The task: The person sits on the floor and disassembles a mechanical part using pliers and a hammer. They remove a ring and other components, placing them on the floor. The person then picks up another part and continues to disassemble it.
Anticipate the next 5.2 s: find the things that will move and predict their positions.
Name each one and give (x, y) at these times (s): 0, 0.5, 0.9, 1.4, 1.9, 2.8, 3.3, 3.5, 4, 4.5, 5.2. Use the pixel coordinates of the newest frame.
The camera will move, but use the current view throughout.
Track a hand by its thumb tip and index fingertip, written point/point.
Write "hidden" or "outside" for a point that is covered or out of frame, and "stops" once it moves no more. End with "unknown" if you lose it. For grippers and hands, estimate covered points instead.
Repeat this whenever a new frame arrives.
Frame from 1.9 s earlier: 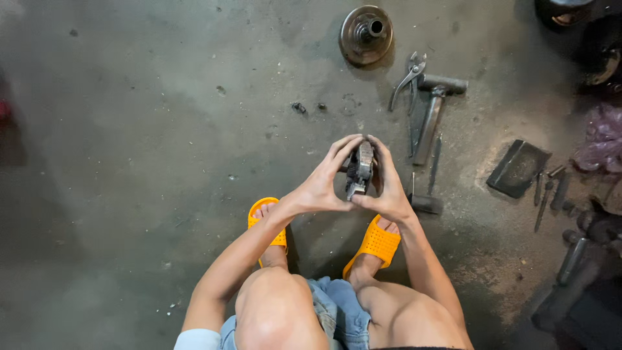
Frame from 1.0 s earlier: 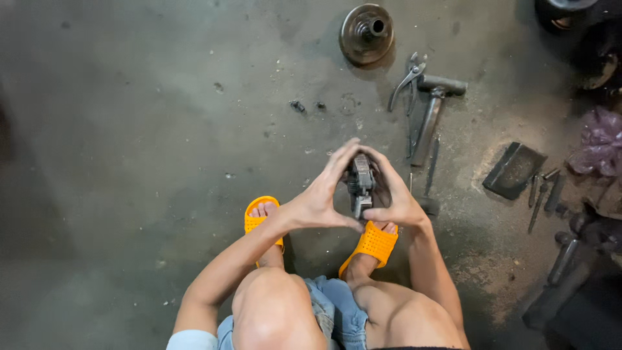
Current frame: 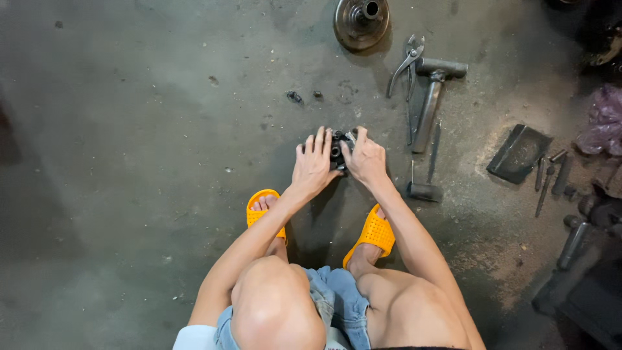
left hand: (340, 179)/(329, 136) (346, 176)/(327, 137) (343, 177)/(327, 138) (350, 159)/(354, 152) (344, 162)/(346, 157) (339, 178)/(328, 140) stops
right hand: (340, 147)/(357, 134) (362, 147)/(361, 140) (349, 149)/(356, 145) (355, 158)/(354, 160) (346, 165)/(346, 158) (350, 148)/(353, 147) (348, 149)/(349, 145) (349, 147)/(352, 143) (349, 151)/(349, 150) (354, 149)/(353, 141) (350, 151)/(354, 143)

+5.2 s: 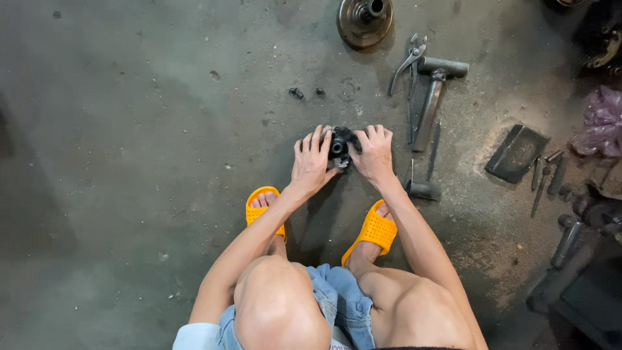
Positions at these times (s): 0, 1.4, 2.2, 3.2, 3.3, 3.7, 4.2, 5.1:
round three-shoe clutch assembly: (338, 148) (359, 171) (365, 174) (324, 132) stops
metal pliers: (409, 60) (409, 60) (409, 60) (409, 60) (409, 60) (413, 58) outside (317, 151)
small dark spring: hidden hidden hidden (296, 124) (316, 125) (312, 157) (316, 148) (301, 142)
left hand: (339, 176)/(329, 136) (360, 212)/(354, 145) (368, 214)/(369, 148) (294, 132)/(294, 117) (316, 134)/(319, 125) (315, 166)/(315, 157) (321, 156)/(321, 150) (312, 154)/(311, 146)
right hand: (351, 148)/(355, 140) (378, 176)/(366, 170) (355, 216)/(371, 147) (300, 130)/(302, 130) (315, 135)/(318, 135) (418, 45)/(441, 44) outside (318, 163)/(329, 176)

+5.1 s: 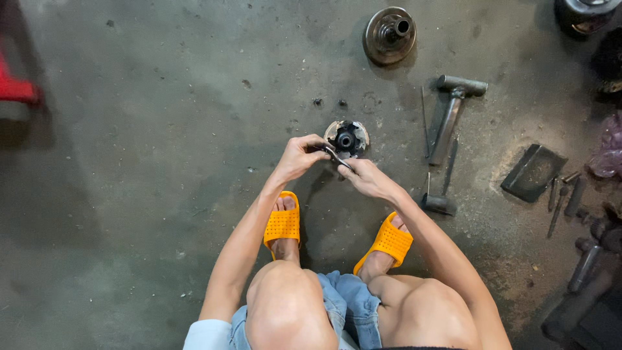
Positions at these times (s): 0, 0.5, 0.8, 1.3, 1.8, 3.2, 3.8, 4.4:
metal pliers: (337, 158) (338, 173) (351, 174) (377, 170) (372, 164) (351, 168) (354, 172) (358, 160)
small dark spring: (324, 149) (326, 161) (327, 149) (347, 154) (352, 151) hidden hidden hidden
small dark spring: (318, 101) (318, 101) (318, 101) (318, 101) (318, 101) (343, 153) (344, 160) (329, 151)
left hand: (333, 161)/(333, 153) (331, 171)/(337, 162) (328, 158)/(323, 152) (346, 158)/(346, 158) (352, 157)/(350, 158) (345, 160)/(345, 150) (349, 172)/(352, 165) (330, 158)/(326, 154)
right hand: (338, 169)/(348, 182) (333, 183)/(345, 195) (345, 185)/(343, 200) (370, 174)/(363, 189) (367, 170)/(365, 178) (351, 177)/(358, 192) (345, 187)/(359, 195) (356, 173)/(363, 185)

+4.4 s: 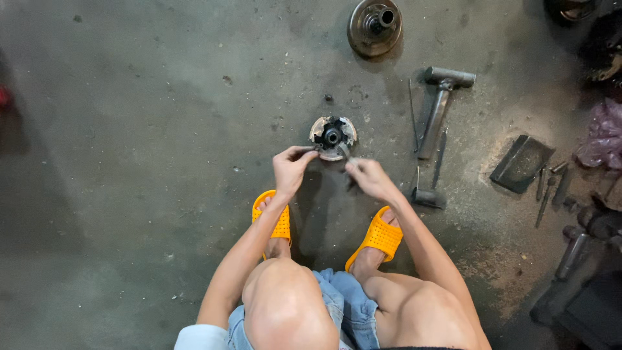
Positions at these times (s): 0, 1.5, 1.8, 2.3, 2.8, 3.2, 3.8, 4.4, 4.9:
round three-shoe clutch assembly: (332, 137) (346, 125) stops
metal pliers: (347, 157) (365, 148) (356, 145) (374, 149) (342, 159) (345, 156) (344, 161) (373, 126) (365, 153)
small dark spring: (317, 149) (352, 139) hidden hidden hidden hidden hidden hidden hidden
small dark spring: (328, 97) (328, 97) (328, 97) (327, 94) (331, 141) (333, 142) (334, 148) (320, 142) (336, 113)
left hand: (318, 156)/(314, 152) (350, 145)/(346, 143) (350, 144)/(347, 142) (330, 100)/(334, 100) (333, 150)/(332, 139) (338, 156)/(340, 148) (340, 161)/(343, 152) (322, 148)/(320, 147) (334, 125)/(334, 122)
right hand: (346, 171)/(353, 182) (364, 156)/(354, 163) (355, 158)/(363, 167) (368, 161)/(360, 159) (341, 166)/(350, 181) (344, 165)/(351, 178) (340, 168)/(351, 182) (368, 138)/(371, 151) (364, 161)/(361, 172)

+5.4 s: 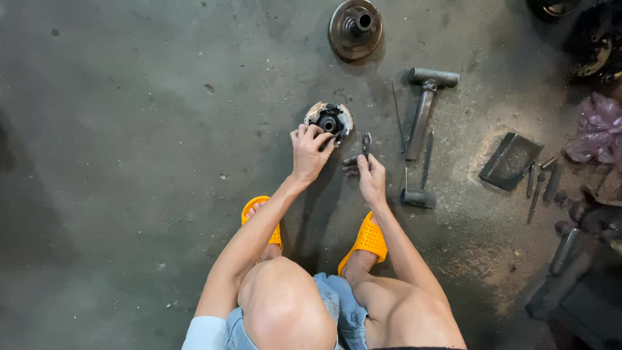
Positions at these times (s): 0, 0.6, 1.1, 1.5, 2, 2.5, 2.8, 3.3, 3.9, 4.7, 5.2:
round three-shoe clutch assembly: (328, 124) (328, 125) (331, 127) (322, 146) (319, 169) (316, 166) (319, 167) (318, 164) (315, 172) (317, 160) (318, 159)
metal pliers: (366, 152) (354, 146) (366, 116) (369, 107) stops
thin metal hook rod: (398, 116) (398, 116) (398, 116) (396, 105) (328, 167) (312, 163) (298, 174) (301, 171) (313, 165) (333, 157) hidden
left hand: (333, 141)/(332, 143) (338, 143)/(335, 143) (337, 157)/(322, 113) (323, 171)/(320, 130) (298, 168)/(287, 147) (314, 180)/(306, 152) (310, 178)/(305, 154) (311, 171)/(305, 158) (310, 162)/(304, 161) (332, 181)/(309, 143) (311, 168)/(304, 140)
right hand: (359, 160)/(357, 175) (355, 157)/(350, 163) (382, 129)/(387, 122) (397, 120)/(404, 117) (351, 174)/(360, 175) (331, 174)/(336, 176) (323, 190)/(320, 189) (320, 185)/(317, 185) (297, 169)/(308, 169) (358, 163)/(364, 167) (330, 161)/(336, 162)

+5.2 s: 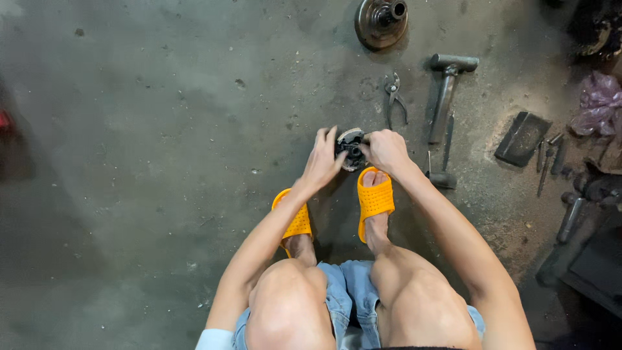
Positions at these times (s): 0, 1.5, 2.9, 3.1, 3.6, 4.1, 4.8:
left hand: (345, 159)/(338, 132) (348, 154)/(339, 150) (347, 163)/(343, 143) (348, 165)/(342, 145) (347, 164)/(342, 146) (346, 162)/(343, 147) (347, 150)/(343, 152)
right hand: (362, 151)/(367, 152) (350, 151)/(350, 148) (364, 154)/(368, 157) (360, 172)/(360, 172) (364, 168)/(362, 164) (352, 173)/(348, 173) (342, 153)/(344, 149)

